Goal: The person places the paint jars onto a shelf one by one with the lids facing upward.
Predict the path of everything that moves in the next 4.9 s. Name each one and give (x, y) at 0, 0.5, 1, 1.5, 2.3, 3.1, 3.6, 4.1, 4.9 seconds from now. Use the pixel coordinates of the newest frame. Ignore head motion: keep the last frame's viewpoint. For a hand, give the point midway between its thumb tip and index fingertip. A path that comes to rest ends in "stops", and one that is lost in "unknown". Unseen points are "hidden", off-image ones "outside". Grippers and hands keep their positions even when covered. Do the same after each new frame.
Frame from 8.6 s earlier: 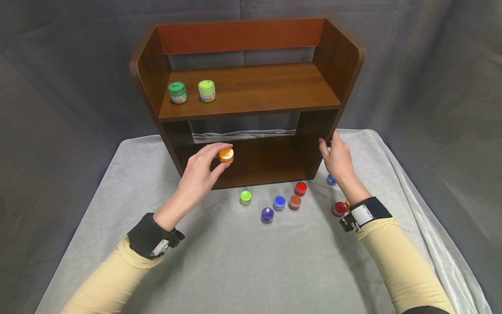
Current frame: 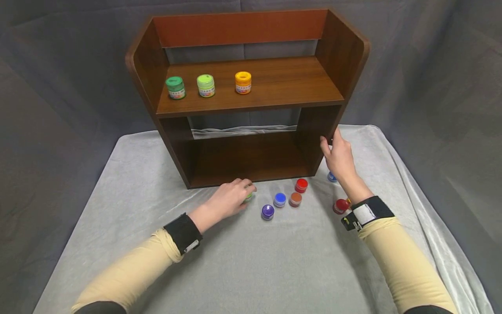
lime green paint jar: (248, 195) (248, 195) (248, 195) (249, 194) (248, 192) (247, 195) (248, 195) (247, 189) (247, 177)
left hand: (253, 195) (253, 194) (250, 195) (254, 193) (253, 192) (252, 195) (253, 194) (252, 189) (251, 180)

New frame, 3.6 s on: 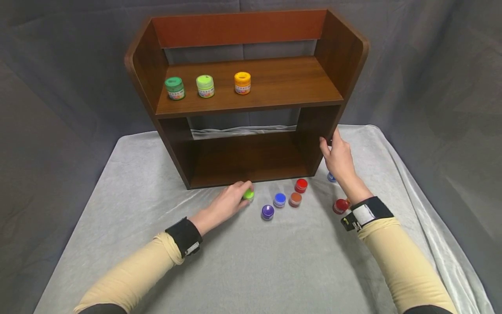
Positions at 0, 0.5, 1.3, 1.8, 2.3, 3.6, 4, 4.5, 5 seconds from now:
lime green paint jar: (248, 195) (247, 189) (247, 178) (246, 173) (252, 157) (270, 126) (273, 119) (274, 109) (276, 98)
left hand: (252, 195) (251, 190) (251, 180) (250, 174) (256, 159) (273, 130) (277, 123) (278, 113) (280, 103)

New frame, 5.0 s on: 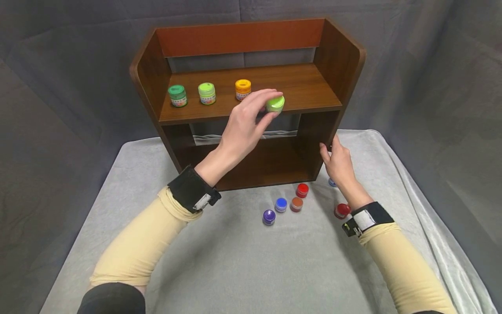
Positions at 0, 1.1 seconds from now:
lime green paint jar: (275, 104) (279, 92)
left hand: (279, 109) (283, 97)

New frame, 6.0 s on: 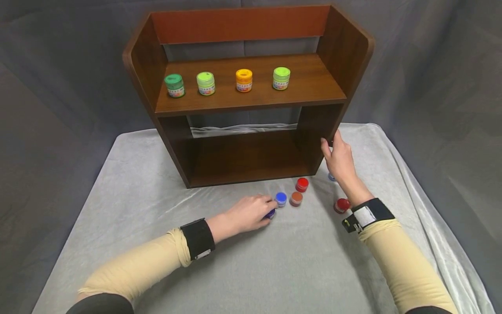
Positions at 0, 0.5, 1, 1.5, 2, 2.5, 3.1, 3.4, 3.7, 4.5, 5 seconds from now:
purple paint jar: (269, 212) (268, 212) (268, 211) (265, 211) (266, 208) (272, 190) (273, 155) (279, 141) (285, 132) (295, 106) (305, 97)
left hand: (273, 211) (270, 211) (273, 210) (268, 211) (269, 208) (274, 191) (275, 158) (280, 145) (285, 135) (295, 112) (305, 103)

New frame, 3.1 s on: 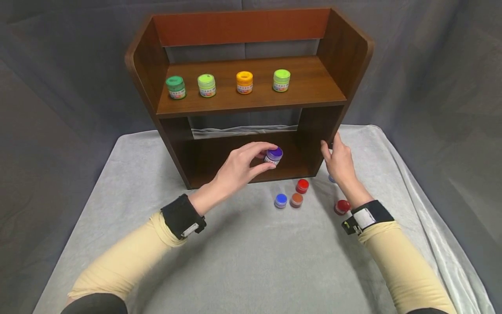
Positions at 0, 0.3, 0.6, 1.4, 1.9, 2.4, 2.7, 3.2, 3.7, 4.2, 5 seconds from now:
purple paint jar: (274, 156) (279, 143) (285, 134) (295, 107) (305, 98) (306, 93) (307, 93) (317, 88) (320, 81) stops
left hand: (275, 159) (280, 146) (285, 137) (295, 114) (306, 104) (307, 99) (308, 98) (315, 97) (318, 88) (319, 84) (320, 85)

